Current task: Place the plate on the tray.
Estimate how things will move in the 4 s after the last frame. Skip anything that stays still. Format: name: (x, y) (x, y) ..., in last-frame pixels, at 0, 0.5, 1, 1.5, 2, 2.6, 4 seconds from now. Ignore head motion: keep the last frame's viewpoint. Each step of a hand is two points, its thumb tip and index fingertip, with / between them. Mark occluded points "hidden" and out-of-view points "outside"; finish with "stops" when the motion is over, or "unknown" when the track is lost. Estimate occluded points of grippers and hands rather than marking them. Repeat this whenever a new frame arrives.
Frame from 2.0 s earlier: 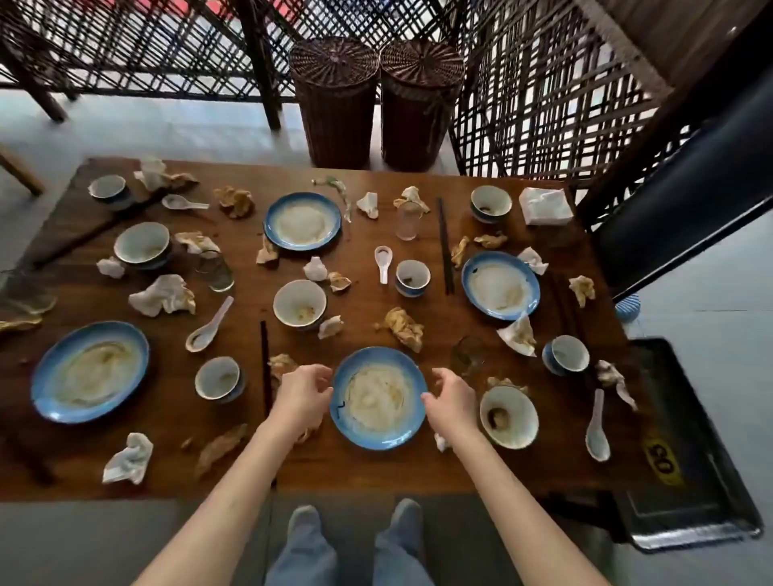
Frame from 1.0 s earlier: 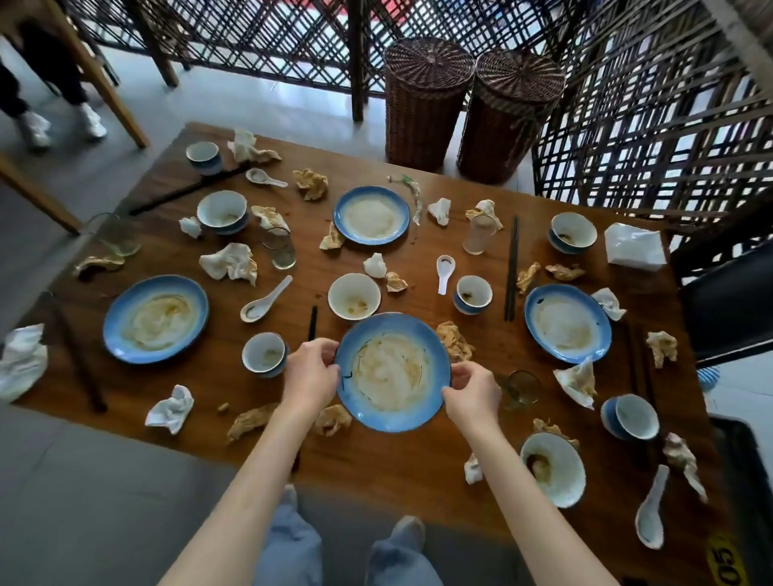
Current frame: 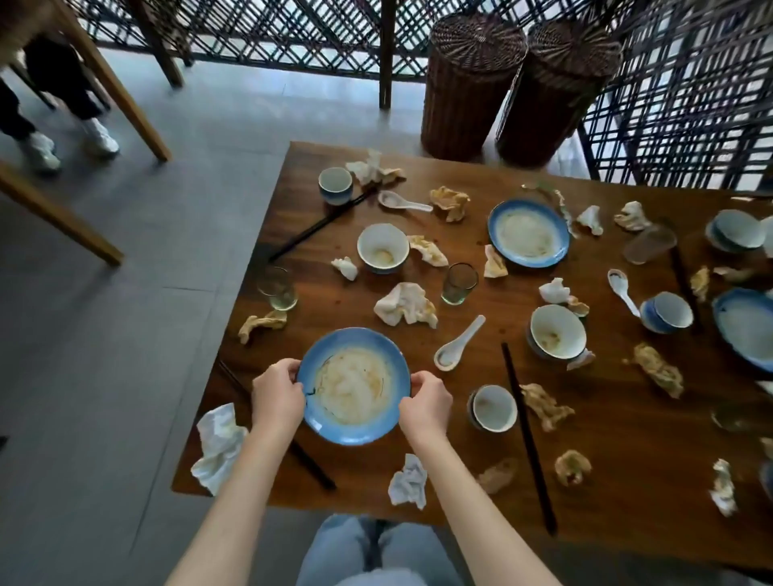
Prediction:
blue-rimmed plate: (354, 385) (354, 381) (356, 379) (470, 281) (540, 232) (531, 234) (733, 260)
left hand: (294, 382)/(296, 361) (304, 376)/(299, 351) (306, 378)/(303, 352) (416, 274)/(410, 243) (495, 229)/(489, 213) (491, 226)/(484, 212) (693, 257)/(675, 241)
right hand: (409, 392)/(405, 379) (405, 387)/(405, 374) (401, 385)/(411, 364) (520, 298)/(527, 272) (572, 240)/(580, 225) (570, 246)/(570, 231) outside

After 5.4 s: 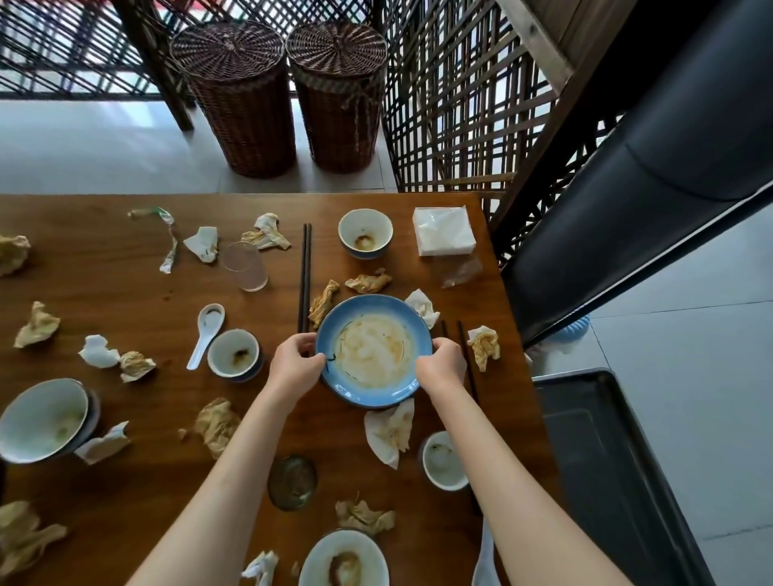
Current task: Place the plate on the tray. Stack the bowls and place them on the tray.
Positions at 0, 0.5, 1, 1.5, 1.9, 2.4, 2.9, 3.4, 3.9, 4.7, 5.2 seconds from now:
blue-rimmed plate: (373, 350) (374, 345) (453, 356) (640, 463) (714, 471) (614, 435) (552, 425) (542, 422) (563, 426) stops
left hand: (322, 355)/(315, 332) (329, 354)/(317, 336) (399, 370)/(390, 349) (592, 487)/(569, 456) (674, 494)/(653, 464) (589, 455)/(564, 432) (530, 442)/(515, 424) (519, 438)/(506, 422) (547, 434)/(517, 414) outside outside
right hand: (424, 358)/(426, 343) (429, 350)/(432, 327) (514, 353)/(507, 331) (704, 462)/(682, 424) (771, 474)/(748, 438) (657, 431)/(645, 410) (585, 421)/(577, 405) (576, 418)/(568, 403) (588, 419)/(596, 389) outside/(715, 535) outside

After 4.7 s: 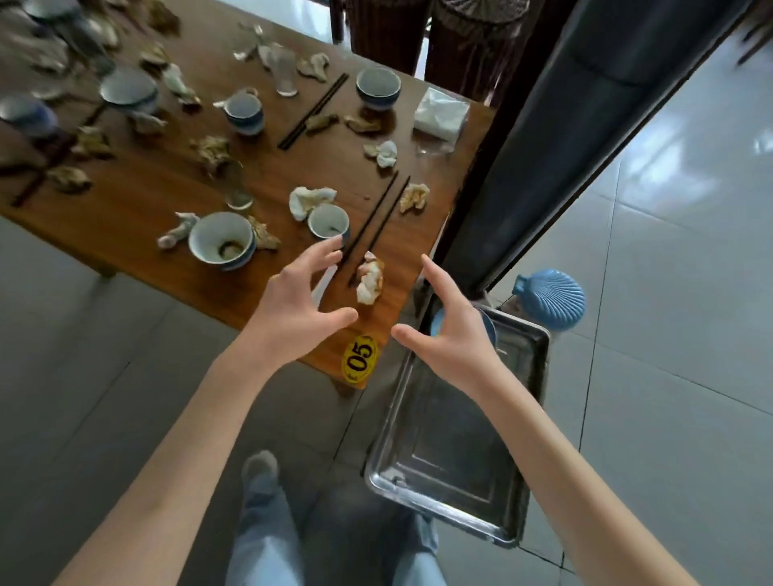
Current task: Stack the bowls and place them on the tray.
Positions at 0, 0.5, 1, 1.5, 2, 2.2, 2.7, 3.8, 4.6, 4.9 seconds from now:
blue and white bowl with brown stain: (223, 240) (223, 240) (223, 240) (221, 242) (148, 176) (98, 142) (52, 69) (125, 87) outside outside
blue and white bowl: (129, 91) (129, 91) (129, 91) (129, 91) (129, 91) (129, 91) (129, 91) hidden hidden outside
left hand: (364, 311)/(342, 228) (185, 252)/(181, 173) (196, 257)/(210, 190) (201, 269)/(223, 209) (130, 208)/(144, 141) (80, 174)/(96, 107) (28, 92)/(62, 41) (94, 103)/(134, 65) (27, 14)/outside outside
right hand: (390, 325)/(422, 252) (220, 284)/(265, 215) (214, 266)/(244, 198) (216, 269)/(246, 211) (145, 207)/(169, 140) (95, 176)/(122, 108) (41, 99)/(84, 47) (110, 110)/(159, 69) (43, 21)/outside outside

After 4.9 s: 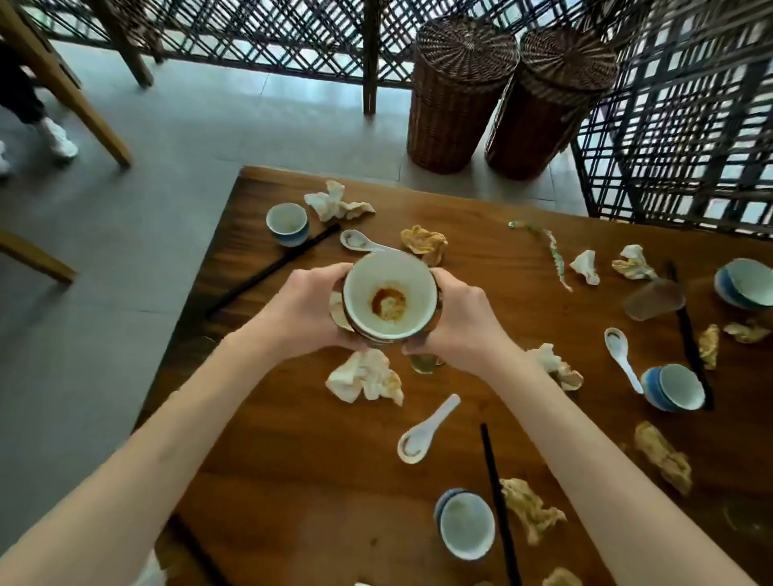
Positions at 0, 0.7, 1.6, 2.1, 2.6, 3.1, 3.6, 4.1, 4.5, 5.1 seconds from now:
blue and white bowl with brown stain: (389, 295) (338, 293) (338, 277) (547, 291) outside outside outside outside (764, 263) outside
blue and white bowl: (389, 338) hidden (334, 316) (537, 340) outside outside outside (771, 292) (752, 293) outside
blue and white bowl: hidden hidden (334, 321) (534, 350) outside outside outside (768, 298) (749, 300) outside
blue and white bowl: (745, 284) (745, 284) (745, 284) (745, 284) (745, 284) (747, 290) (748, 297) (750, 304) (736, 306) outside
left hand: (370, 347)/(372, 267) (318, 331)/(322, 268) (324, 325)/(332, 258) (524, 367)/(533, 279) outside outside outside (764, 304)/(754, 248) (746, 314)/(735, 256) outside
right hand: (398, 350)/(410, 275) (341, 333)/(357, 277) (334, 327)/(357, 272) (547, 366)/(557, 284) outside outside outside outside (756, 313)/(759, 272) outside

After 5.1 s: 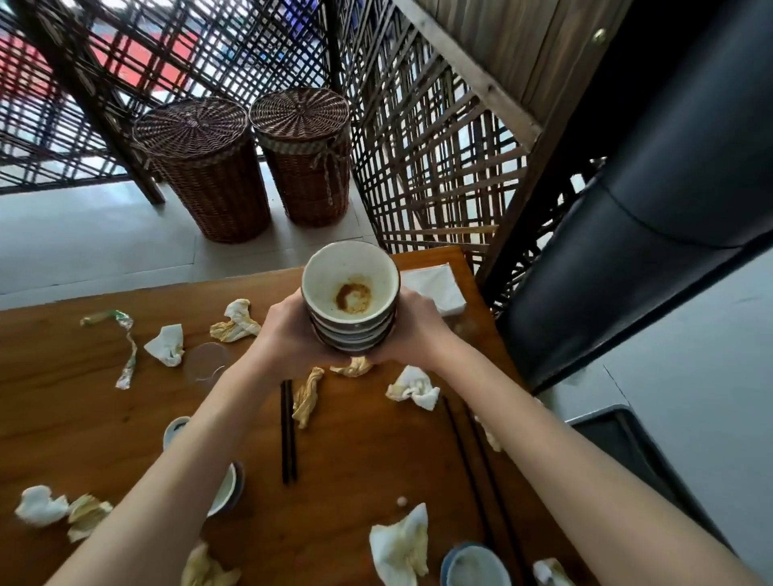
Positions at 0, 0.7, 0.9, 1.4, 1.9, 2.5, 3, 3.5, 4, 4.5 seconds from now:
blue and white bowl with brown stain: (350, 284) outside outside outside (683, 455) (649, 448) (652, 449) (659, 452) stops
blue and white bowl: (351, 327) (712, 579) outside outside (664, 477) (635, 470) (637, 472) (638, 462) stops
blue and white bowl: (351, 340) outside outside (770, 517) (659, 481) (631, 475) (633, 476) (628, 464) stops
blue and white bowl: (351, 349) outside outside (752, 518) (649, 482) (623, 476) (625, 478) (620, 466) stops
left hand: (354, 363)/(338, 296) outside/(653, 499) outside/(761, 517) outside/(737, 459) (678, 493)/(635, 435) (638, 486)/(603, 432) (639, 483)/(608, 431) (634, 489)/(594, 424) (702, 568)/(641, 483) outside
right hand: (358, 357)/(374, 291) outside/(716, 538) outside outside/(771, 471) (664, 490)/(656, 445) (641, 484)/(633, 443) (639, 484)/(633, 444) (661, 492)/(653, 431) outside/(728, 497) outside

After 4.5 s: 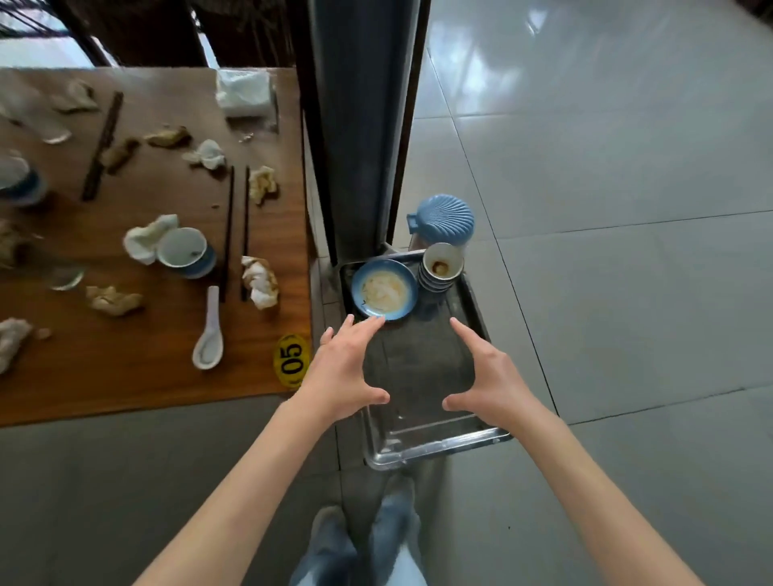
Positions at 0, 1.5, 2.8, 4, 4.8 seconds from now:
small blue and white teacup: (186, 251) (193, 260) outside (12, 172) outside
small blue and white teacup: (17, 179) (17, 179) hidden (12, 197) (1, 191)
left hand: (393, 390)/(383, 308) (169, 271)/(164, 219) outside outside outside
right hand: (440, 406)/(451, 315) (201, 280)/(201, 223) outside outside/(0, 153) outside

